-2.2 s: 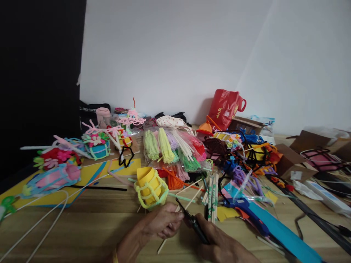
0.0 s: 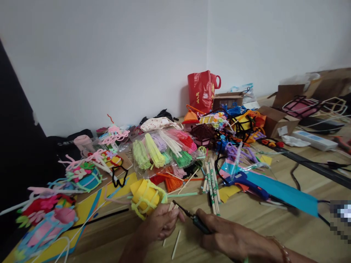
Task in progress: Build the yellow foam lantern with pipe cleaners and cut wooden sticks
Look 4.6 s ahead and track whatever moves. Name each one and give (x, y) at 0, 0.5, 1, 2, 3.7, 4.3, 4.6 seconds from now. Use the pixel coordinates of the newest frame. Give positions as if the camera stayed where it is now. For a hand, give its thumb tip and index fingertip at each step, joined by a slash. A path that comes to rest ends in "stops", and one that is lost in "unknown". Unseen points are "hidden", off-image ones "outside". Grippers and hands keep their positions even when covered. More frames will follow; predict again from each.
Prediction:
black cutting pliers: (200, 200) (203, 191) (205, 190) (202, 191) (203, 205) (204, 197) (204, 204)
bunch of short wooden sticks: (173, 208) (181, 186) (180, 194) (176, 216) (186, 220) (173, 205) (174, 206)
left hand: (179, 208)/(182, 220) (180, 188)/(184, 182) unknown

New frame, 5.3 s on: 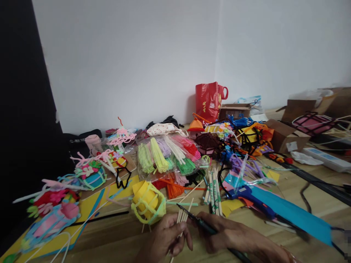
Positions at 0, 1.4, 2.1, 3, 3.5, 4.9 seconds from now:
black cutting pliers: (202, 224) (199, 226) (199, 228) (199, 228) hidden (205, 203)
bunch of short wooden sticks: (182, 219) (180, 218) (180, 218) (181, 219) (171, 210) (170, 223)
left hand: (186, 221)/(191, 228) (188, 219)/(185, 230) (188, 219)/(188, 228) (183, 223)/(187, 221) (177, 213)/(181, 220) (164, 228)/(171, 231)
right hand: (214, 254)/(194, 230) (211, 251)/(198, 218) (208, 254)/(196, 235) (209, 253)/(195, 235) unknown

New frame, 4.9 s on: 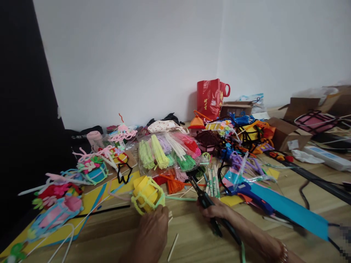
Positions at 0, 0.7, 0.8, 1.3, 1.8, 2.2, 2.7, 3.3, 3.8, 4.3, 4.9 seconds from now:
black cutting pliers: (204, 199) (205, 198) (205, 198) (207, 194) (210, 191) (214, 186) (217, 180) (216, 181) (216, 182) (222, 175) (207, 185)
bunch of short wooden sticks: (169, 216) (173, 226) (174, 227) (171, 228) (168, 230) (165, 232) stops
pair of long wooden sticks: (186, 191) (186, 191) (186, 191) (186, 191) (186, 191) (186, 191) (196, 185) (186, 180) (189, 184) (191, 184) (189, 196)
left hand: (164, 221)/(170, 224) (169, 229)/(171, 226) (175, 238)/(173, 225) (164, 233)/(178, 224) (162, 227)/(171, 224) (163, 203)/(168, 207) (182, 197)/(187, 195) (169, 192)/(171, 195) (172, 199)/(180, 194) (171, 188)/(175, 190) (186, 209)/(179, 214)
right hand: (205, 212)/(200, 209) (207, 212)/(202, 209) (207, 212)/(202, 209) (208, 208)/(206, 208) (210, 201)/(208, 204) (212, 194)/(213, 198) (216, 186)/(214, 196) (215, 187)/(213, 197) (214, 188)/(212, 197) (222, 181)/(215, 181) (214, 200)/(204, 198)

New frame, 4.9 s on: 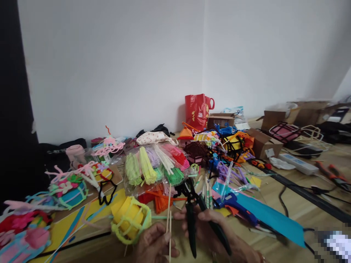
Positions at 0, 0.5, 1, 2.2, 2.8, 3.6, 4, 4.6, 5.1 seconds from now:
black cutting pliers: (194, 201) (191, 205) (191, 206) (192, 208) (192, 207) (191, 206) (191, 206) (190, 207) (187, 210)
pair of long wooden sticks: (169, 218) (173, 223) (173, 230) (176, 225) (177, 224) (177, 225) (176, 227) (174, 234) (172, 239)
short wooden stick: hidden hidden hidden hidden hidden (158, 250) (164, 251) (168, 249) (170, 255)
right hand: (200, 217)/(191, 216) (198, 224)/(187, 223) (198, 223)/(184, 220) (202, 220)/(183, 220) (202, 219)/(182, 219) (202, 216)/(182, 221) (201, 216)/(181, 223) (200, 218)/(182, 225) (200, 225)/(185, 230)

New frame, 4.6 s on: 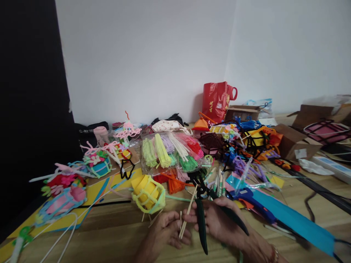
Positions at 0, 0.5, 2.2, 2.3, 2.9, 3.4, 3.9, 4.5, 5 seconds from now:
black cutting pliers: (204, 191) (202, 194) (206, 215) (206, 221) (202, 235) (202, 233) (201, 237) stops
pair of long wooden sticks: (188, 212) (186, 216) (174, 201) (174, 203) (188, 220) (187, 221) stops
short wooden stick: (180, 223) (182, 228) (172, 218) (172, 220) (180, 240) (180, 240) (179, 243) stops
left hand: (186, 220)/(186, 225) (188, 226)/(191, 242) (177, 217)/(180, 225) (178, 221)/(181, 231) (188, 243)/(191, 257) (188, 244)/(186, 261) (188, 246)/(186, 261) (189, 249)/outside (188, 249)/outside
right hand: (214, 203)/(196, 206) (213, 209)/(198, 210) (220, 247)/(201, 233) (221, 255)/(202, 235) outside/(201, 252) outside/(200, 248) outside/(198, 251) outside/(200, 250) outside/(196, 233)

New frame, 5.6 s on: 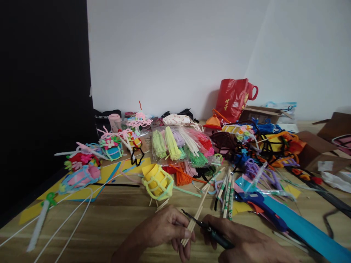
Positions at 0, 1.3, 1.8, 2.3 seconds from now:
black cutting pliers: (208, 230) (199, 230) (204, 216) (203, 218)
pair of long wooden sticks: (197, 214) (194, 211) (202, 195) (204, 195)
short wooden stick: (187, 232) (179, 231) hidden hidden
left hand: (197, 236)/(194, 248) (188, 236)/(184, 250) (193, 207)/(193, 220) (192, 208)/(196, 219)
right hand: outside/(204, 234) outside/(196, 234) (214, 248)/(198, 218) (198, 241)/(193, 220)

